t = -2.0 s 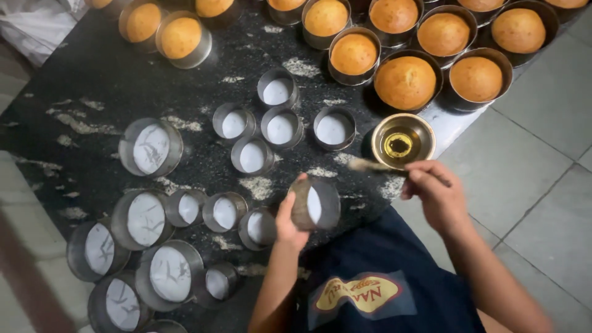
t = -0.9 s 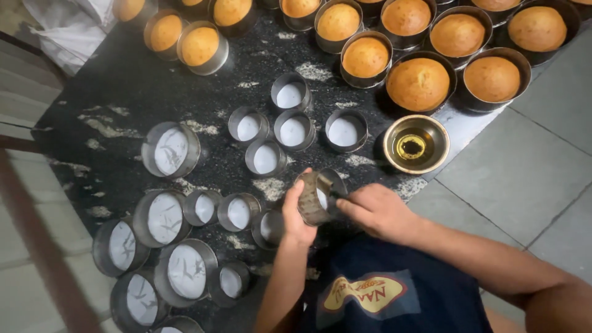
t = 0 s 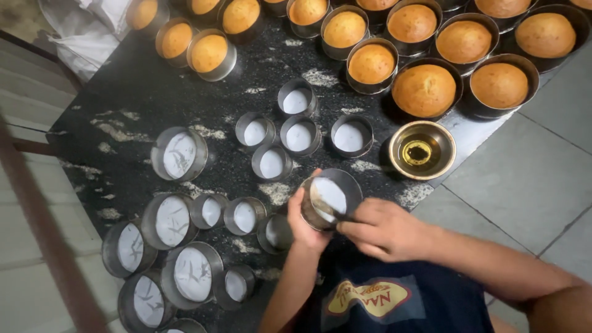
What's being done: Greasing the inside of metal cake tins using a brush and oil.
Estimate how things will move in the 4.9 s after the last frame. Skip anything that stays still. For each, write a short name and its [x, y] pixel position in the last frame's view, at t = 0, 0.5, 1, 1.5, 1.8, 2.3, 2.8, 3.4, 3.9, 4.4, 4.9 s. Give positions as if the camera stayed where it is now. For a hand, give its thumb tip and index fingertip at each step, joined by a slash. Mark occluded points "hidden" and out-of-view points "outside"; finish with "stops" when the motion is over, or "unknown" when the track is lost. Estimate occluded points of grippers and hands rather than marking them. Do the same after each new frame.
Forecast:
pastry brush with dark handle: [333, 212] [355, 201] [434, 161] [436, 164] [432, 163] [438, 158] [348, 193] [343, 184] [345, 197] [344, 192] [349, 196]
small paper-lined metal cake tin: [330, 199] [312, 198] [292, 176] stops
small paper-lined metal cake tin: [271, 163] [271, 163] [278, 141] [287, 166] [300, 220] [288, 224] [321, 186] [315, 187] [322, 191] [324, 187] [329, 187]
left hand: [299, 188]/[320, 170] [287, 189]/[299, 176] [264, 151]/[273, 159] [249, 176]/[246, 159] [248, 227]/[292, 212] [249, 226]/[294, 201] [315, 189]/[311, 163] [304, 186]/[303, 165] [318, 201]/[318, 167] [300, 194]/[313, 162] [319, 188]/[315, 162]
right hand: [352, 240]/[341, 227] [372, 205]/[364, 206] [444, 173]/[442, 167] [441, 179]/[441, 173] [437, 179]/[439, 172] [442, 177]/[444, 171] [354, 208]/[350, 198] [352, 202]/[352, 191] [352, 205]/[355, 200] [368, 181]/[356, 193] [352, 201]/[351, 191]

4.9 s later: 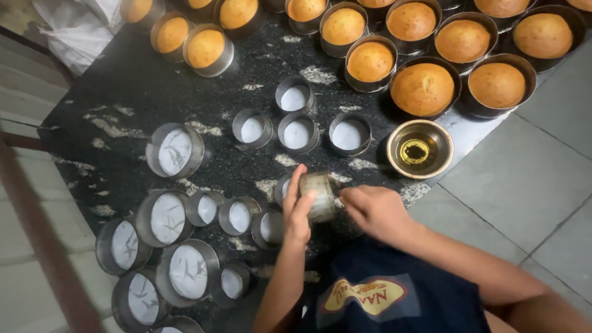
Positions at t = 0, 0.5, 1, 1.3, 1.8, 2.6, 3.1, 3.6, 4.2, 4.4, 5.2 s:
pastry brush with dark handle: [340, 200] [371, 181] [377, 174] [379, 170] [391, 173] [421, 163] [421, 168] [424, 158] [418, 167] [364, 195] [333, 197]
small paper-lined metal cake tin: [318, 197] [302, 202] [289, 210] [253, 206] [244, 215] [223, 210] stops
small paper-lined metal cake tin: [298, 133] [298, 133] [298, 133] [298, 133] [298, 133] [298, 133] [297, 161] [289, 247] [305, 225] [307, 200] [310, 207]
small paper-lined metal cake tin: [270, 228] [270, 228] [270, 228] [270, 228] [241, 215] [192, 228] stops
left hand: [310, 194]/[304, 167] [321, 197]/[306, 184] [347, 217]/[336, 196] [309, 221]/[311, 207] [296, 205]/[291, 192] [278, 159]/[281, 159] [290, 172]/[296, 181] [272, 249]/[285, 218] [291, 211]/[323, 191] [299, 192]/[307, 172] [299, 197]/[308, 179]
right hand: [344, 205]/[342, 195] [384, 182]/[380, 183] [393, 178]/[389, 178] [396, 172]/[392, 173] [408, 175]/[404, 177] [431, 175]/[431, 172] [429, 179]/[430, 175] [430, 179]/[433, 172] [429, 185]/[429, 181] [395, 196]/[389, 195] [346, 212]/[342, 201]

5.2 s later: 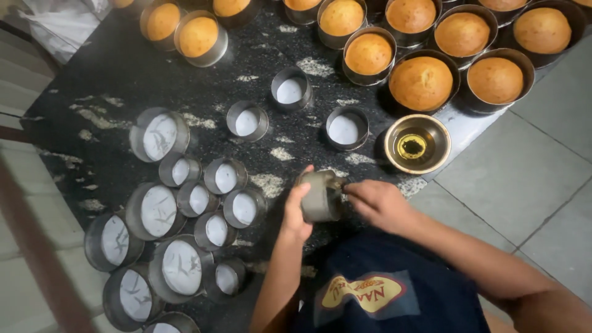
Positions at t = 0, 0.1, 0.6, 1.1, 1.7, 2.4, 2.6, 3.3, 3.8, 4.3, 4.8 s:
pastry brush with dark handle: [339, 186] [332, 193] [349, 209] [333, 201] [373, 171] [426, 151] [425, 150] [428, 146] [396, 153] [349, 184] [333, 200]
small paper-lined metal cake tin: [321, 196] [321, 198] [326, 202] [336, 192] [304, 197] [284, 184] stops
small tarnished paper-lined cake tin: [347, 128] [347, 128] [347, 128] [347, 128] [347, 128] [356, 123] [355, 136] [321, 225] [326, 188] [327, 190] [322, 190]
left hand: [304, 185]/[313, 167] [301, 182]/[321, 171] [310, 201]/[324, 159] [296, 176]/[321, 157] [276, 190]/[285, 182] [335, 129]/[331, 142] [326, 142]/[322, 140] [276, 204]/[321, 192] [292, 180]/[315, 165] [311, 179]/[315, 159] [299, 175]/[317, 161]
right hand: [353, 201]/[349, 190] [351, 212]/[341, 196] [358, 193]/[356, 206] [354, 225]/[339, 212] [393, 178]/[385, 176] [435, 164]/[432, 158] [434, 163]/[431, 158] [438, 160]/[435, 156] [425, 171]/[417, 166] [355, 202]/[353, 192] [354, 218]/[341, 209]

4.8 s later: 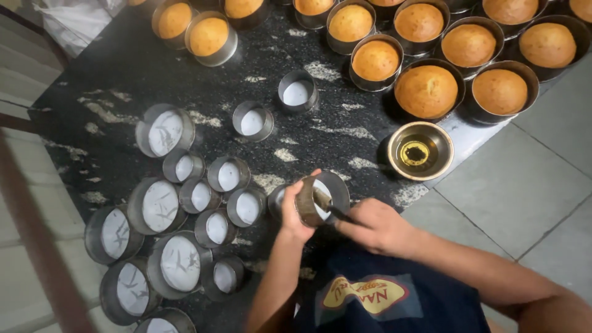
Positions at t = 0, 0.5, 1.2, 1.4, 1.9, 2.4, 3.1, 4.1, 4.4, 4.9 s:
pastry brush with dark handle: [333, 209] [347, 219] [345, 200] [347, 183] [380, 176] [414, 168] [424, 170] [338, 207] [333, 202] [316, 209]
small tarnished paper-lined cake tin: [322, 199] [321, 206] [324, 200] [307, 185] [360, 147] stops
small paper-lined metal cake tin: [253, 121] [253, 121] [253, 121] [253, 121] [253, 121] [243, 121] [279, 238] [311, 197] [302, 202] [309, 205]
left hand: [299, 183]/[319, 170] [310, 208]/[322, 169] [316, 199]/[311, 165] [294, 177]/[301, 157] [261, 143]/[263, 144] [239, 137]/[248, 142] [246, 217]/[283, 208] [300, 190]/[303, 164] [289, 189]/[297, 168] [285, 186]/[308, 176]
right hand: [353, 228]/[340, 219] [356, 200]/[360, 212] [349, 213]/[347, 202] [361, 199]/[359, 192] [396, 192]/[393, 187] [423, 183]/[422, 179] [428, 185]/[428, 181] [351, 208]/[347, 203] [338, 214]/[337, 204] [335, 231]/[325, 218]

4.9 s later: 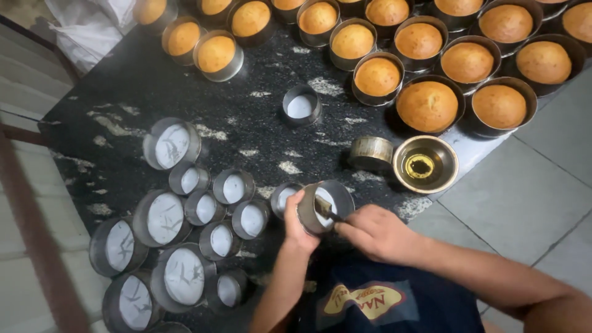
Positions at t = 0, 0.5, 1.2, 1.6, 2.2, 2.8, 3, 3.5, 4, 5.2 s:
pastry brush with dark handle: [331, 214] [342, 222] [347, 199] [374, 195] [408, 178] [428, 175] [425, 169] [436, 175] [446, 173] [447, 166]
small tarnished paper-lined cake tin: [372, 154] [372, 154] [372, 154] [372, 154] [372, 154] [333, 166] [319, 170] [286, 133] [289, 118] [289, 118]
small paper-lined metal cake tin: [326, 207] [318, 212] [326, 210] [313, 252] [312, 247] stops
small paper-lined metal cake tin: [302, 105] [302, 105] [302, 105] [302, 105] [302, 105] [302, 105] [302, 105] [302, 105] [323, 84] [338, 211]
left hand: [299, 191]/[322, 182] [304, 212]/[321, 176] [311, 208]/[309, 177] [284, 227]/[292, 222] [345, 171]/[342, 158] [332, 191]/[327, 142] [320, 200]/[312, 157] [291, 161]/[267, 132] [317, 108]/[322, 124] [287, 203]/[327, 198]
right hand: [350, 236]/[341, 222] [354, 210]/[349, 219] [352, 212]/[349, 198] [399, 192]/[390, 194] [438, 178]/[429, 179] [457, 183]/[449, 181] [452, 176]/[444, 174] [461, 184]/[453, 182] [454, 188]/[453, 185] [451, 185]/[452, 181]

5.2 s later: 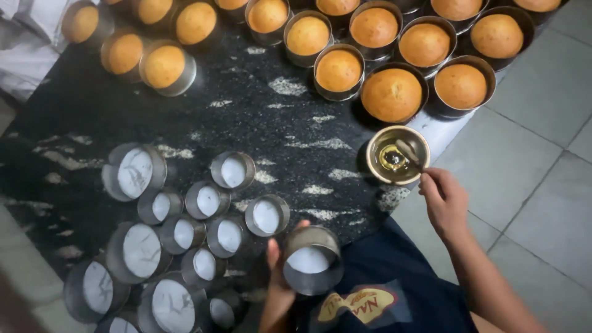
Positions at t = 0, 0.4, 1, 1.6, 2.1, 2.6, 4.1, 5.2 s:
pastry brush with dark handle: [413, 159] [380, 180] [341, 218] [326, 211] [342, 228] [329, 216] [358, 171] [398, 159]
small paper-lined metal cake tin: [312, 260] [313, 224] [313, 232] [306, 233] [301, 252] [301, 237] [302, 239] [273, 214]
left hand: [268, 241]/[307, 223] [291, 209]/[306, 191] [308, 207]/[301, 185] [289, 200]/[306, 190] [306, 233]/[315, 192] [294, 207]/[300, 184] [303, 230]/[297, 217] [298, 225]/[286, 213]
right hand: [421, 177]/[421, 172] [406, 193]/[402, 190] [349, 223]/[348, 214] [350, 236]/[334, 228] [349, 204]/[346, 222] [343, 234]/[342, 227] [383, 161]/[383, 169] [429, 159]/[424, 163]

